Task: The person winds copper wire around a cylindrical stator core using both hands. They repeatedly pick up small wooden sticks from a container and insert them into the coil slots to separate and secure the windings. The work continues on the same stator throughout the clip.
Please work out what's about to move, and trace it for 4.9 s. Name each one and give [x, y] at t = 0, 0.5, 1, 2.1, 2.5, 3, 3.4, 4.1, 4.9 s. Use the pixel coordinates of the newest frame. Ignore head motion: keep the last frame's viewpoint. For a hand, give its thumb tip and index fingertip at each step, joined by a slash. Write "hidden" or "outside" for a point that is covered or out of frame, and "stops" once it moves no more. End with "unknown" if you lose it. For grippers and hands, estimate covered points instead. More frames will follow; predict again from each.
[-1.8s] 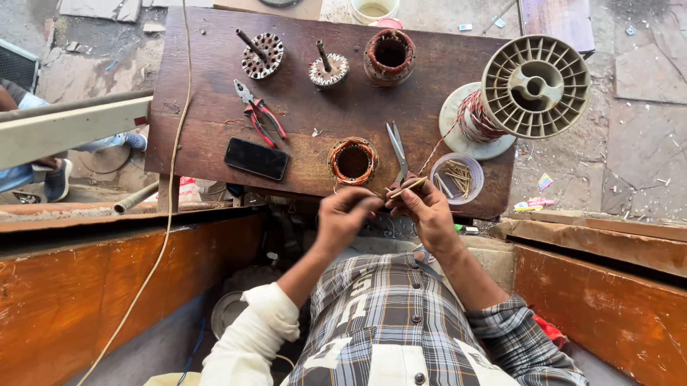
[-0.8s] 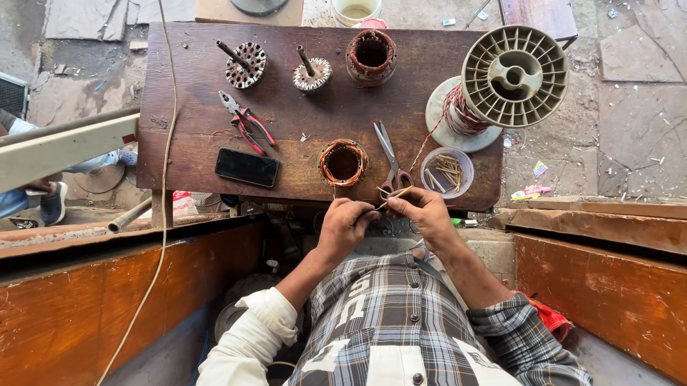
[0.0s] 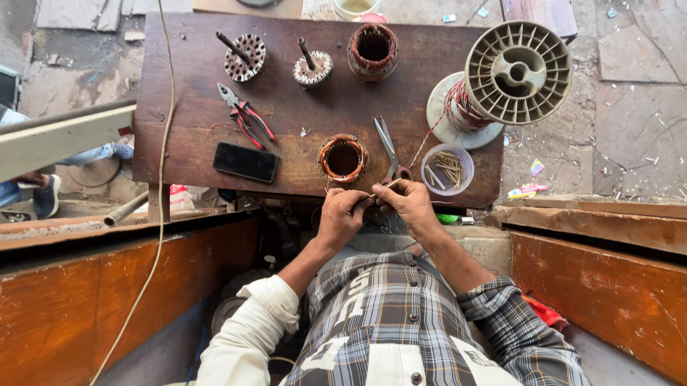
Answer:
thin tan stick-like sleeve on lead wire: [384, 188] [384, 189] [380, 187] [355, 196] [348, 197] [358, 205] [358, 201] [346, 195] [341, 195]
left hand: [366, 203]/[368, 197] [368, 202]/[363, 181] [364, 203]/[362, 194] [351, 205]/[352, 192] [351, 195]/[338, 191] [357, 200]/[359, 200] [355, 193]/[362, 193] [341, 198]/[331, 184] [342, 205]/[341, 199]
right hand: [379, 189]/[378, 192] [375, 190]/[374, 193] [374, 186]/[371, 189] [367, 216]/[370, 207] [363, 215]/[367, 204] [365, 224]/[368, 218] [365, 219]/[367, 218] [365, 205]/[362, 195] [339, 199]/[342, 188]

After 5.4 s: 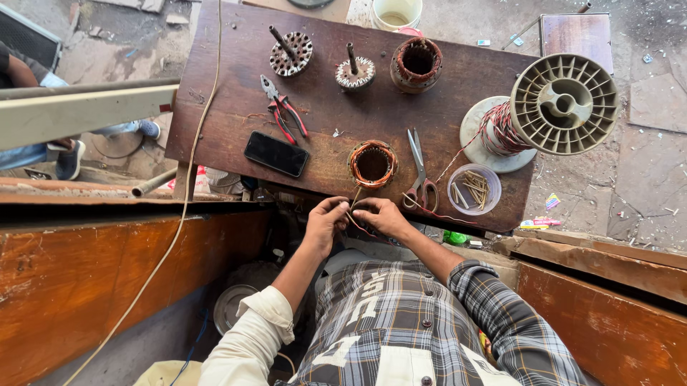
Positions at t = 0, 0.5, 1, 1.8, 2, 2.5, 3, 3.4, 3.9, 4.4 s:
thin tan stick-like sleeve on lead wire: [354, 202] [355, 203] [353, 212] [376, 197] [372, 204] [373, 204] [370, 194] [376, 204] [374, 200] [377, 193]
left hand: [346, 202]/[348, 198] [355, 209]/[355, 205] [351, 198]/[350, 197] [372, 185]/[375, 183] [366, 186]/[367, 185] [370, 186]/[371, 184] [367, 187]/[371, 184] [369, 186]/[370, 185] stops
right hand: [345, 210]/[347, 195] [349, 212]/[350, 195] [364, 204]/[363, 198] [386, 203]/[383, 194] [387, 201]/[391, 194] [377, 199]/[377, 190] [370, 193]/[368, 184] [399, 194]/[405, 180] [384, 191]/[383, 178] [375, 191]/[379, 177]

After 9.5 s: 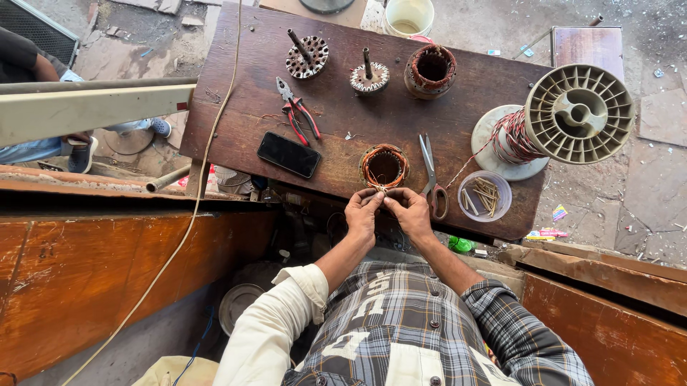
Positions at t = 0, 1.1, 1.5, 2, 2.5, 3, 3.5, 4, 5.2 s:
left hand: [382, 188]/[375, 184] [374, 198]/[395, 174] [373, 196]/[385, 180] [378, 201]/[387, 188] [378, 197]/[392, 184] [371, 182]/[392, 184] [378, 198]/[388, 175] [385, 194]/[391, 186] [384, 193]/[387, 178]
right hand: [383, 195]/[383, 190] [396, 202]/[394, 191] [397, 204]/[396, 194] [396, 203]/[394, 195] [394, 195]/[390, 189] [395, 192]/[391, 186] [393, 191]/[390, 184] [392, 192]/[390, 182] [394, 187]/[394, 180]

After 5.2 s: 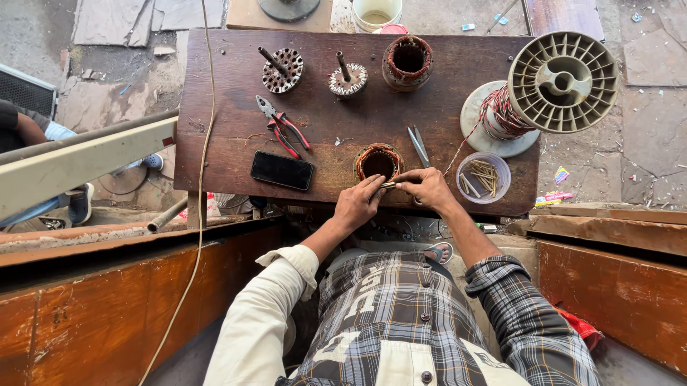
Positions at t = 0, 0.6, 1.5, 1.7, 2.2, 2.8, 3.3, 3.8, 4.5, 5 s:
thin tan stick-like sleeve on lead wire: [390, 186] [390, 186] [385, 195] [387, 198] [377, 198] [378, 203] [393, 185] [394, 183] [393, 184] [388, 192]
left hand: [383, 191]/[384, 176] [383, 190]/[387, 179] [372, 198]/[380, 167] [377, 203]/[382, 173] [369, 201]/[377, 176] [373, 211]/[364, 192] [377, 188]/[383, 176] [385, 193]/[384, 170] [376, 192]/[378, 190] [381, 200]/[380, 181]
right hand: [393, 184]/[391, 177] [392, 185]/[391, 178] [387, 197]/[386, 193] [397, 194]/[396, 191] [395, 199]/[401, 195] [399, 197]/[400, 186] [408, 185]/[398, 175] [407, 180]/[396, 170] [396, 183]/[403, 176] [395, 193]/[397, 185]

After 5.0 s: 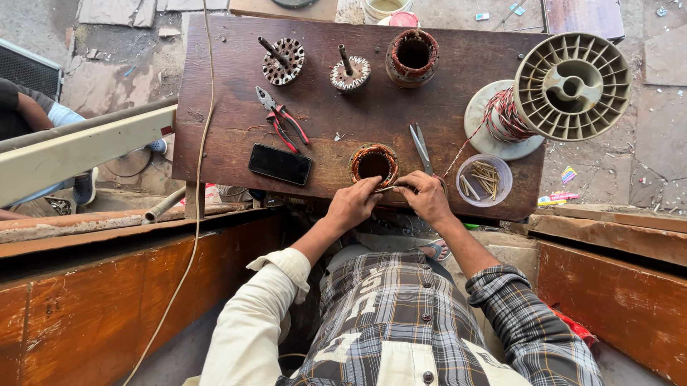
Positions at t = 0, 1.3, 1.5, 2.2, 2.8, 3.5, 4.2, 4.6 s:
thin tan stick-like sleeve on lead wire: [388, 189] [385, 200] [390, 197] [385, 193] [371, 193] [388, 199] [386, 195] [378, 193]
left hand: [380, 197]/[379, 177] [381, 192]/[381, 187] [381, 194]/[385, 186] [372, 193]/[379, 182] [359, 194]/[363, 181] [372, 201]/[381, 188] [364, 208]/[366, 206] [377, 197]/[382, 201]
right hand: [394, 190]/[397, 182] [381, 208]/[385, 198] [394, 203]/[399, 195] [394, 204]/[397, 195] [378, 203]/[381, 197] [394, 202]/[396, 195] [394, 201]/[394, 195] [389, 196]/[386, 193]

